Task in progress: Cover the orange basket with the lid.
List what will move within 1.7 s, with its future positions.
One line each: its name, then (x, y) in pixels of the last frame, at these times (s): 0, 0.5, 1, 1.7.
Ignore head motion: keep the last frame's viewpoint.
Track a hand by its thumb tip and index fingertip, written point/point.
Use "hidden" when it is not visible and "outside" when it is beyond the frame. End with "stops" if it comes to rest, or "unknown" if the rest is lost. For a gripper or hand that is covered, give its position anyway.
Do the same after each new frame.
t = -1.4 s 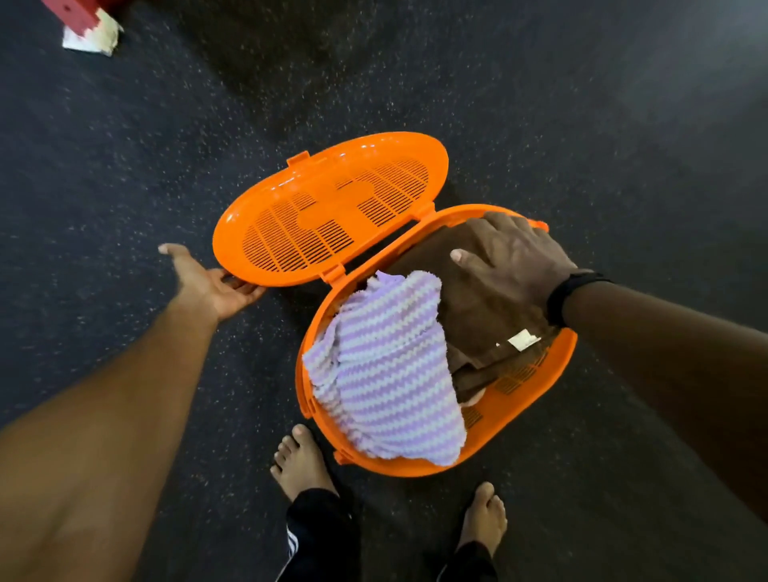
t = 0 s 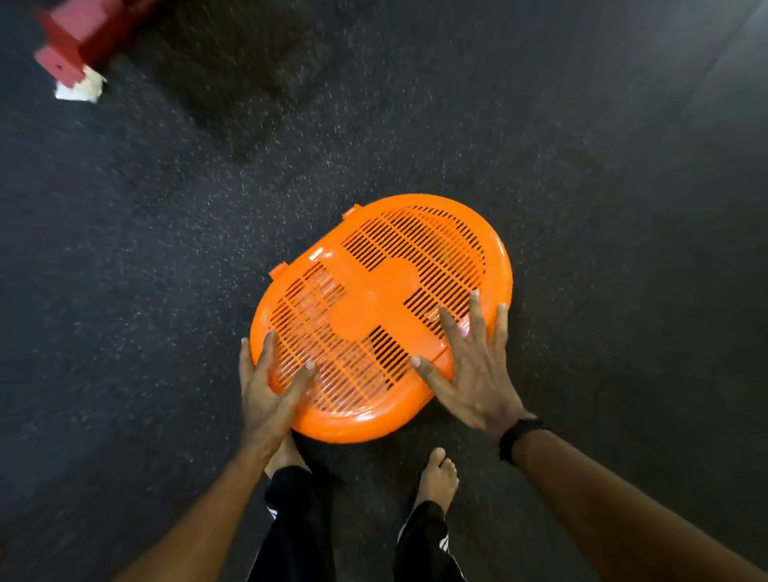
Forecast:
left hand: (314, 368)/(275, 334) (378, 384)/(379, 312) (401, 374)/(412, 300) (399, 376)/(416, 298)
right hand: (414, 359)/(443, 308) (396, 378)/(430, 326) (405, 385)/(448, 331) (429, 362)/(430, 368)

